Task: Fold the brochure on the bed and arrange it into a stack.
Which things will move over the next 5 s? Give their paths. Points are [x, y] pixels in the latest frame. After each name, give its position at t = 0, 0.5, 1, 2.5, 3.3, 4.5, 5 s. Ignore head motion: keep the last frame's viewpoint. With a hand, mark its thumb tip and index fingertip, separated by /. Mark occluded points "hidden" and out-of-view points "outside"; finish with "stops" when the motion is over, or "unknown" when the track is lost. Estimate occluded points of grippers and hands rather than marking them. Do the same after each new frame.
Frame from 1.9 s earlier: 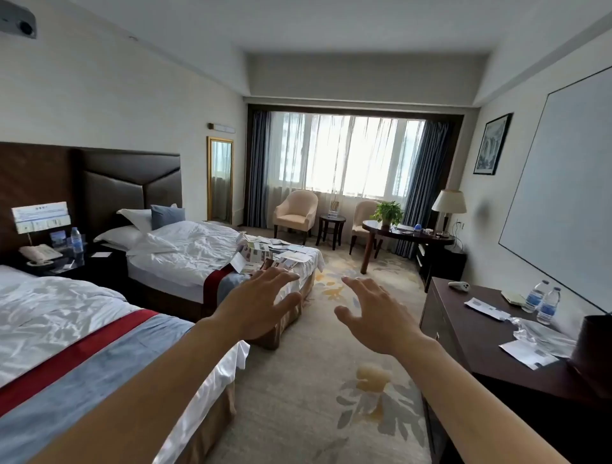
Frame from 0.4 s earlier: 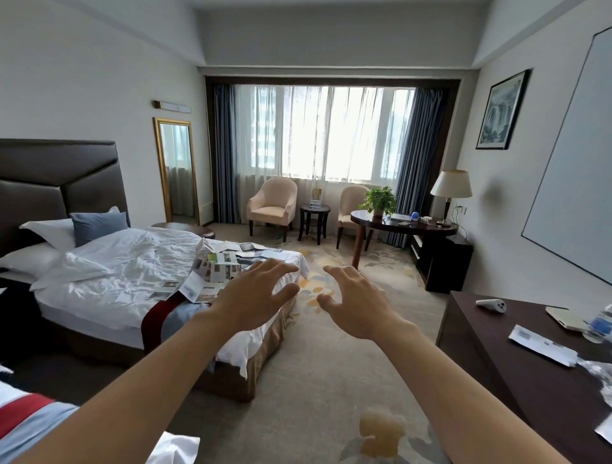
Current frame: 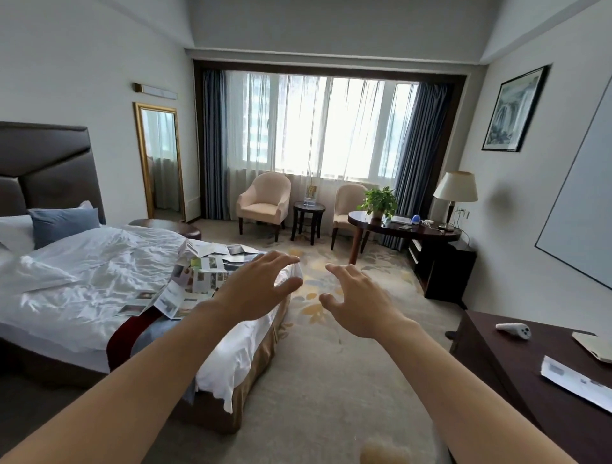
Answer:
peach and red cover brochure: [252, 291] [252, 291] [252, 291] [252, 291] [252, 291] [243, 284] [241, 284]
left hand: [301, 276]/[299, 257] [310, 229]/[307, 220] [300, 212]/[298, 206] [238, 209]/[232, 208] [219, 263]/[214, 266] [225, 290]/[216, 284] [215, 303]/[205, 307]
right hand: [320, 289]/[328, 258] [327, 234]/[330, 217] [315, 217]/[318, 206] [244, 214]/[238, 210] [227, 266]/[220, 266] [227, 290]/[220, 290] [225, 282]/[223, 281]

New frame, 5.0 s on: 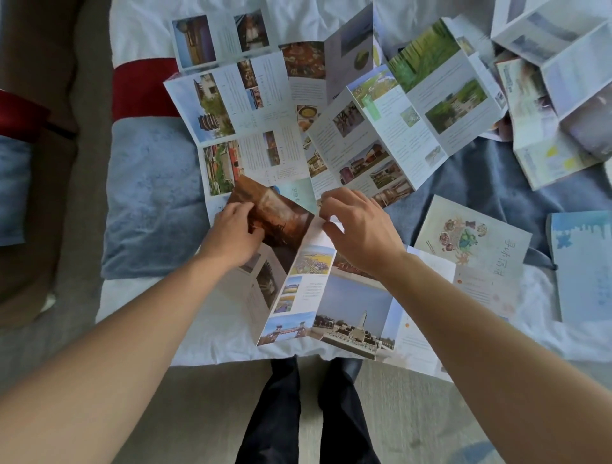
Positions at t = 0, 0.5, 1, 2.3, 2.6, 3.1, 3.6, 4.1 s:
peach and red cover brochure: [330, 292] [323, 296] [334, 292] [327, 290] [336, 278] [333, 263] [269, 279] [148, 261]
left hand: [259, 229]/[250, 207] [252, 214]/[265, 231] [296, 247]/[294, 241] [319, 264]/[319, 246] [329, 254]/[327, 238] [315, 243]/[294, 214] [245, 257]/[222, 211] [129, 247]/[97, 204]
right hand: [328, 223]/[326, 219] [323, 218]/[323, 212] [324, 227]/[323, 197] [367, 246]/[355, 222] [347, 240]/[355, 219] [369, 234]/[375, 225] [288, 264]/[290, 214] [163, 255]/[169, 206]

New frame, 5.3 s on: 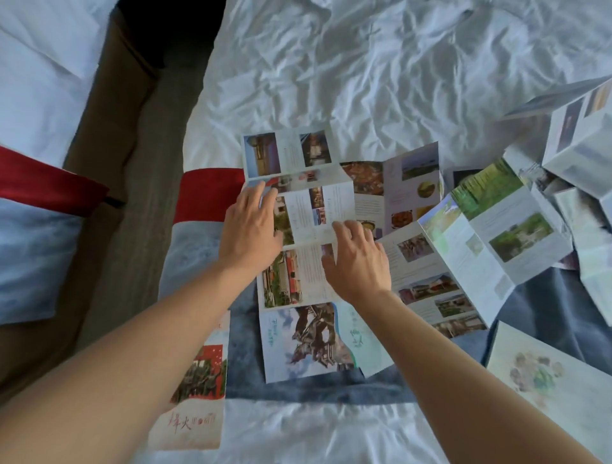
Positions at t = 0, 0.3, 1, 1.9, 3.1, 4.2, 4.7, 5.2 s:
teal brochure with horse statue cover: [304, 254] [304, 249] [303, 266] [279, 274] [259, 282] [281, 261] [245, 297] [185, 383]
left hand: [276, 234]/[270, 192] [280, 227]/[280, 190] [259, 230]/[230, 178] [237, 243]/[220, 211] [219, 266]/[204, 259] [243, 236]/[240, 234] [216, 257]/[204, 230] [168, 358]/[166, 327]
right hand: [327, 254]/[337, 227] [328, 225]/[331, 186] [330, 200]/[324, 200] [346, 242]/[321, 222] [332, 241]/[317, 232] [323, 208]/[305, 215] [268, 274]/[284, 212] [208, 369]/[224, 319]

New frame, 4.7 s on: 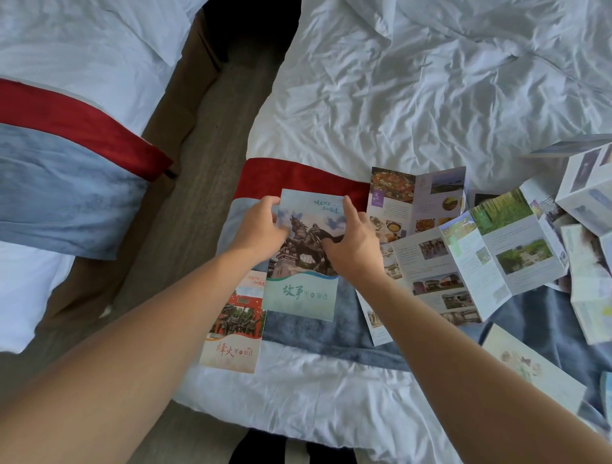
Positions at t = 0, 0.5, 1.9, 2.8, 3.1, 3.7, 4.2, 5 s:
teal brochure with horse statue cover: [306, 255] [236, 317] [265, 300] [306, 314] stops
green brochure with blossom cover: [473, 263] [473, 263] [473, 263] [458, 266] [458, 266] [443, 270] [421, 265] [450, 236]
left hand: [287, 223]/[279, 202] [230, 295]/[229, 273] [259, 296]/[261, 271] [371, 268]/[362, 250] [393, 249]/[392, 254] [405, 234]/[409, 233] [391, 234]/[395, 232] [433, 236]/[430, 230]
right hand: [322, 242]/[341, 198] [256, 311]/[273, 275] [281, 297]/[304, 263] [437, 241]/[429, 233] [440, 236]/[432, 231] [435, 216]/[426, 212] [430, 242]/[435, 223] [458, 241]/[455, 213]

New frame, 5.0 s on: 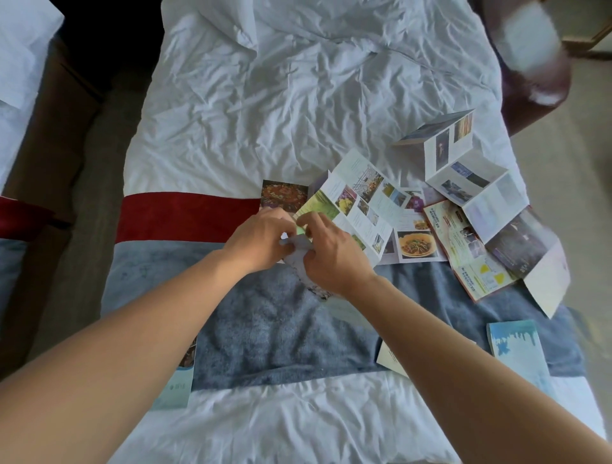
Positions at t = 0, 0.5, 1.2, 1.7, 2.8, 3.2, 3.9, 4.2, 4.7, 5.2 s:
green brochure with blossom cover: [339, 234] [316, 251] [309, 225] [298, 229] [272, 270] [245, 281] [149, 359] [162, 354] [167, 349] [180, 362]
left hand: [295, 248]/[291, 243] [280, 253]/[274, 243] [279, 249]/[289, 230] [280, 226]/[259, 208] [257, 236]/[236, 204] [226, 272]/[219, 236] [127, 353]/[130, 320] [142, 363]/[149, 328] [144, 354]/[151, 328] [206, 267]/[207, 239]
right hand: [312, 250]/[304, 224] [316, 262]/[317, 259] [300, 258]/[304, 262] [321, 250]/[322, 257] [308, 251]/[308, 226] [259, 282]/[264, 232] [160, 359]/[173, 317] [175, 357]/[182, 317] [185, 351]/[194, 313] [255, 276]/[268, 240]

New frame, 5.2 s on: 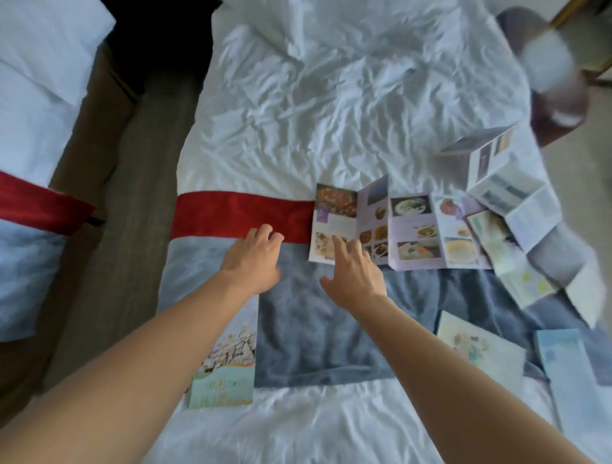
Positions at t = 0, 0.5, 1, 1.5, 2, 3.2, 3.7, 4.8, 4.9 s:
purple food brochure with crab cover: [397, 230] [390, 233] [390, 238] [409, 238] [378, 241] [356, 243] [344, 254] [284, 281] [265, 299]
left hand: [281, 264]/[280, 237] [336, 233]/[324, 216] [337, 213]/[322, 210] [380, 225]/[393, 219] [375, 220]/[368, 215] [359, 216]/[346, 210] [347, 222]/[334, 200] [276, 295]/[265, 272] [256, 313]/[245, 290]
right hand: [328, 274]/[340, 240] [417, 242]/[424, 223] [388, 212]/[392, 210] [385, 209]/[385, 211] [400, 218]/[395, 215] [390, 215]/[382, 219] [363, 248]/[375, 212] [294, 302]/[299, 265] [275, 319]/[280, 281]

